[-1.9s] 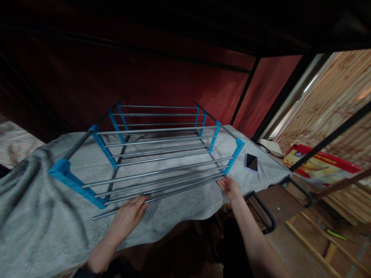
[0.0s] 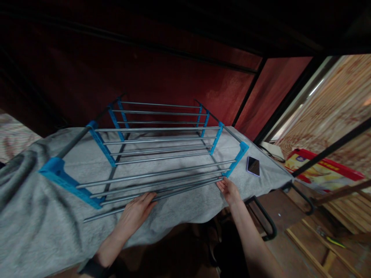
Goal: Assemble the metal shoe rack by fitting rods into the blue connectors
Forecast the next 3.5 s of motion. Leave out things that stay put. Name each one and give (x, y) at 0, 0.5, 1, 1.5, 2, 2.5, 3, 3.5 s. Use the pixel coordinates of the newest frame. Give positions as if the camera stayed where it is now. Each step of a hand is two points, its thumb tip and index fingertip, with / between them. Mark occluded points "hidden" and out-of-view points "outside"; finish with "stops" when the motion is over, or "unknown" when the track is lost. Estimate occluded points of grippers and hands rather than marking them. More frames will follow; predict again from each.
silver metal rod: (161, 198) (165, 195) (164, 195) (164, 194) (163, 195) (166, 198) (173, 198) (174, 197)
left hand: (153, 202)/(156, 197) (160, 200)/(162, 194) (162, 200)/(164, 193) (161, 200)/(164, 194) (162, 201)/(164, 195) (164, 202)/(167, 199) (160, 207)/(169, 200) (161, 205)/(165, 204)
right hand: (224, 179)/(224, 179) (224, 178)/(225, 178) (225, 176)/(226, 177) (227, 177)/(227, 177) (227, 180)/(227, 178) (227, 182)/(226, 180) (227, 185)/(226, 182) (228, 186)/(227, 180)

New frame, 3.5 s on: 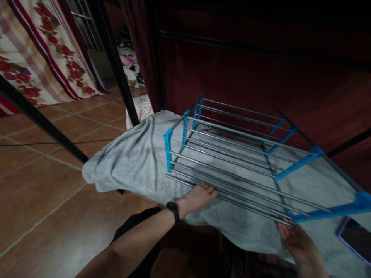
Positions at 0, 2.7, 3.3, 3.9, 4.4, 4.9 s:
left hand: (210, 197)/(213, 198) (211, 202)/(223, 199) (212, 202)/(221, 200) (213, 202)/(221, 201) (212, 201)/(220, 199) (212, 200)/(220, 197)

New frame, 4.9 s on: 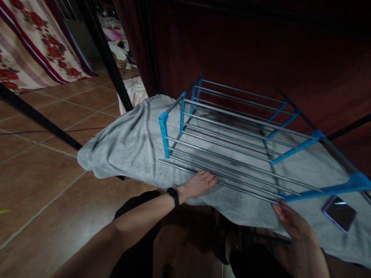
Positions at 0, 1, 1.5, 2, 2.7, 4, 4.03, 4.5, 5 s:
left hand: (209, 183)/(217, 180) (213, 186)/(218, 185) (212, 187)/(217, 186) (212, 186)/(219, 184) (214, 187)/(222, 185) (213, 187)/(222, 187) (213, 187)/(222, 186) (212, 182)/(221, 179) (213, 183)/(220, 180)

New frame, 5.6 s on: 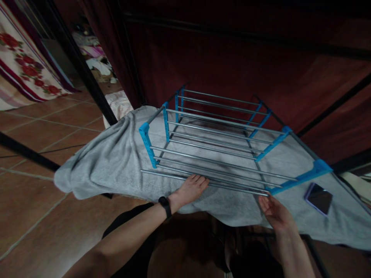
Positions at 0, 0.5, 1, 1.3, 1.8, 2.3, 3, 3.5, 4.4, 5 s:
silver metal rod: (203, 181) (200, 180) (199, 180) (200, 181) (206, 186) (206, 180) (215, 167) (218, 163) (216, 147) (225, 152)
metal shoe rack with blue connectors: (216, 144) (216, 144) (216, 144) (216, 144) (216, 144) (216, 144) (216, 144) (216, 144) (218, 136) (221, 138)
left hand: (203, 188)/(209, 182) (208, 185)/(209, 181) (209, 185)/(210, 184) (207, 186)/(212, 184) (205, 189)/(215, 185) (194, 180)/(201, 176) (201, 170)/(204, 164) (205, 165)/(208, 160) (213, 152)/(212, 148) (217, 154)/(210, 151)
right hand: (268, 199)/(268, 195) (268, 196)/(269, 193) (267, 195)/(269, 193) (267, 196)/(269, 193) (268, 198)/(268, 194) (284, 190)/(284, 190) (301, 167)/(294, 166) (303, 165)/(297, 165) (312, 178)/(325, 170) (264, 170)/(280, 154)

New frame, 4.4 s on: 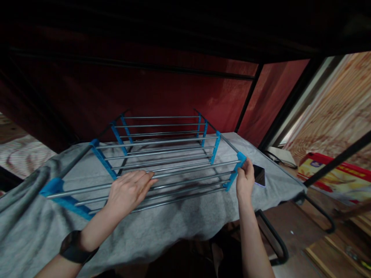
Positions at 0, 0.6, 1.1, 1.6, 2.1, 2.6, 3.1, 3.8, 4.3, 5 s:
silver metal rod: (158, 175) (173, 176) (171, 174) (177, 172) (178, 174) (177, 174) (172, 173) stops
metal shoe rack with blue connectors: (162, 161) (164, 162) (165, 160) (167, 161) (167, 163) (166, 163) (168, 160) (164, 158) (166, 159) (170, 158)
left hand: (155, 182)/(154, 177) (158, 183)/(153, 181) (76, 184)/(82, 172) (43, 173)/(77, 178) (46, 172)/(77, 179) (48, 174)/(76, 179) (38, 177)/(56, 177) (206, 181)/(207, 183) (214, 175)/(216, 172) (236, 173)/(234, 170)
right hand: (240, 169)/(246, 159) (204, 179)/(210, 162) (177, 180)/(168, 171) (176, 180)/(168, 173) (174, 181)/(168, 174) (173, 181)/(167, 174) (180, 187)/(172, 176) (230, 183)/(236, 171) (233, 175)/(234, 168) (234, 173)/(231, 170)

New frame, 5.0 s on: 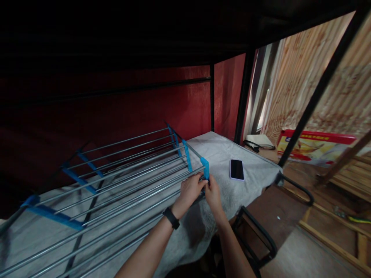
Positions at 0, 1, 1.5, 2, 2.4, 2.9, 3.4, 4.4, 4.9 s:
metal shoe rack with blue connectors: (133, 188) (133, 189) (132, 187) (134, 187) (133, 187) (134, 188) (134, 190) (135, 195) (128, 197)
left hand: (206, 182)/(205, 177) (204, 181)/(205, 182) (204, 181)/(205, 181) (204, 181)/(205, 181) (203, 180)/(204, 180) (204, 181)/(205, 180) (205, 183)/(204, 178) outside outside
right hand: (205, 182)/(202, 178) (205, 183)/(202, 178) (205, 183)/(202, 178) (205, 183)/(203, 177) (205, 183)/(203, 177) (205, 183)/(203, 177) (205, 185)/(205, 174) (155, 232)/(150, 227) (151, 235)/(148, 227)

